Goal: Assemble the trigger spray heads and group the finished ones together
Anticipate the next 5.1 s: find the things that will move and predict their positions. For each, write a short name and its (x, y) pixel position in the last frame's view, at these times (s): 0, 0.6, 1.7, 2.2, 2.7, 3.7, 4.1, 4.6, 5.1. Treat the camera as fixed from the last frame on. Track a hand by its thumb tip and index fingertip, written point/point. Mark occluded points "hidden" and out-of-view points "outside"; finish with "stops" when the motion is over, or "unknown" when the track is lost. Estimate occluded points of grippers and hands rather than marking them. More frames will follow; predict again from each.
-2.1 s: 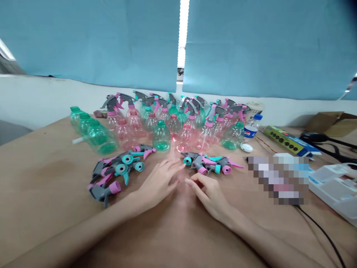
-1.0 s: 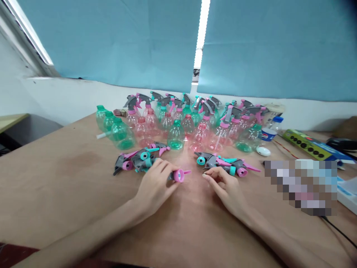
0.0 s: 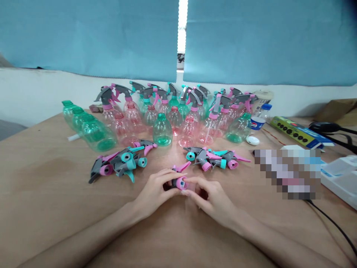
pink and grey trigger spray head: (177, 182) (179, 185) (177, 176) (173, 169) (173, 170) (183, 186) stops
white ring gasket: (182, 183) (184, 186) (180, 191) (180, 189) (185, 195) (190, 189) (188, 190) stops
left hand: (183, 190)/(187, 178) (184, 192)/(190, 181) (182, 184)/(185, 175) (176, 175)/(178, 168) (175, 177)/(178, 169) (188, 194)/(189, 184) (189, 198)/(190, 186) (187, 197)/(190, 186) (187, 195)/(188, 185)
right hand: (185, 193)/(182, 184) (184, 194)/(184, 185) (184, 194)/(187, 197) (182, 198)/(178, 186) (185, 197)/(186, 196) (193, 189)/(194, 191) (190, 188)/(191, 184) (198, 184)/(196, 174) (196, 189)/(196, 179)

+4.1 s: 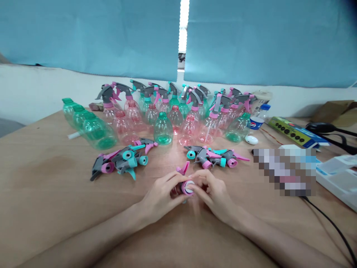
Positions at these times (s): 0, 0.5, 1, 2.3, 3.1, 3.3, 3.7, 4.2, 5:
left hand: (190, 195)/(191, 184) (188, 194)/(191, 183) (188, 192)/(190, 182) (184, 191)/(190, 182) (183, 190)/(188, 184) (184, 190)/(188, 185) (185, 190)/(189, 182) (190, 195)/(188, 182) (187, 193)/(188, 183)
right hand: (192, 185)/(192, 182) (199, 181)/(197, 171) (197, 186)/(198, 176) (194, 193)/(190, 182) (194, 193)/(191, 181) (193, 191)/(192, 186) (190, 194)/(191, 182) (186, 197)/(189, 181) (186, 201)/(188, 167)

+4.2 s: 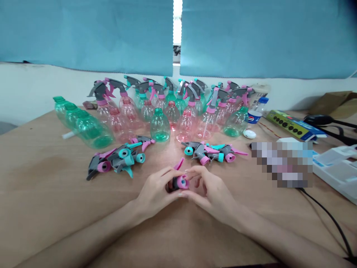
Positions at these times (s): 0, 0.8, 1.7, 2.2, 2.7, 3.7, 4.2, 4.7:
pink and grey trigger spray head: (179, 182) (180, 184) (176, 172) (205, 150) (219, 139) stops
white ring gasket: (184, 182) (184, 183) (179, 173) hidden hidden hidden hidden hidden
teal and grey trigger spray head: (122, 160) (122, 160) (122, 160) (122, 160) (122, 160) (132, 168) (143, 173) (133, 187)
teal and grey trigger spray head: (137, 158) (137, 158) (137, 158) (137, 158) (137, 158) (141, 163) (149, 164) (143, 163)
left hand: (187, 191)/(185, 178) (184, 189)/(186, 179) (179, 176)/(184, 166) (212, 157)/(218, 144) (183, 173)/(188, 171) (140, 170)/(144, 159) (149, 176)/(150, 158) (130, 192)/(133, 179)
right hand: (183, 193)/(186, 177) (183, 197)/(184, 163) (197, 170)/(192, 161) (192, 187)/(186, 184) (189, 184)/(186, 183) (201, 158)/(204, 146) (203, 158)/(199, 151) (196, 169)/(192, 166)

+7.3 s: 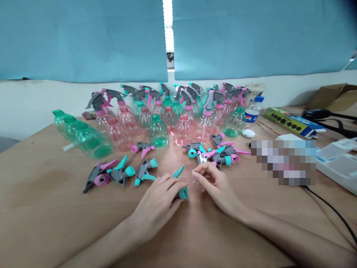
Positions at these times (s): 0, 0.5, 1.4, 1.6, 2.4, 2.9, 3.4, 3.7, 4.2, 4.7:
left hand: (178, 195)/(189, 186) (184, 193)/(188, 183) (186, 192)/(188, 182) (186, 193)/(189, 183) (188, 195)/(189, 182) (186, 195)/(189, 183) (185, 193)/(188, 182) (184, 191)/(185, 184) (182, 189)/(181, 185) (181, 191)/(184, 184)
right hand: (196, 174)/(195, 175) (194, 191)/(193, 193) (183, 204)/(183, 187) (184, 203)/(183, 189) (187, 199)/(186, 187) (183, 206)/(184, 184) (185, 204)/(185, 190) (187, 200)/(184, 189) (182, 204)/(178, 186) (181, 209)/(181, 185)

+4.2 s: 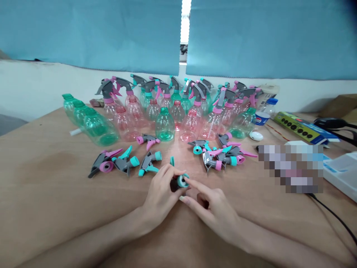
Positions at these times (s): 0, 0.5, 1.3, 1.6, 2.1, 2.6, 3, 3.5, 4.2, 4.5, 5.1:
teal and grey trigger spray head: (180, 182) (181, 182) (181, 180) (182, 181) (182, 180) (183, 181) (183, 182) (184, 184) stops
left hand: (185, 184)/(185, 179) (183, 185)/(187, 179) (185, 182)/(186, 176) (186, 184)/(188, 177) (184, 185)/(188, 176) (185, 187)/(188, 177) (187, 189)/(189, 178) (188, 191)/(190, 181) (188, 189)/(193, 186) (191, 189)/(193, 186) (195, 195)/(194, 187)
right hand: (185, 198)/(181, 180) (183, 202)/(184, 179) (184, 209)/(184, 182) (183, 207)/(184, 180) (184, 201)/(183, 179) (181, 207)/(184, 181) (184, 203)/(187, 182) (184, 202)/(188, 184) (188, 190)/(191, 190) (187, 190)/(190, 190) (194, 189)/(192, 195)

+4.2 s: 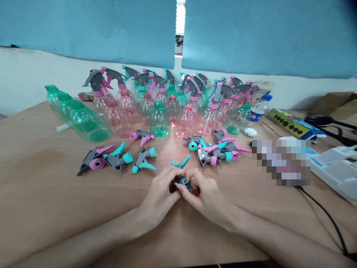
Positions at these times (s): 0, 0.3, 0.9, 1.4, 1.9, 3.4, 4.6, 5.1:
white ring gasket: hidden hidden hidden hidden (194, 172) (188, 186) (188, 186) (186, 181)
left hand: (182, 186)/(188, 183) (185, 186)/(188, 182) (190, 191)/(189, 183) (191, 196)/(190, 187) (185, 187)/(184, 177) (190, 196)/(191, 183) (190, 195)/(191, 183) (185, 188)/(189, 182)
right hand: (182, 186)/(186, 186) (182, 187)/(185, 187) (188, 185)/(186, 192) (191, 186)/(186, 193) (199, 167)/(197, 173) (187, 182)/(195, 175) (195, 190)/(191, 183) (191, 188)/(184, 181)

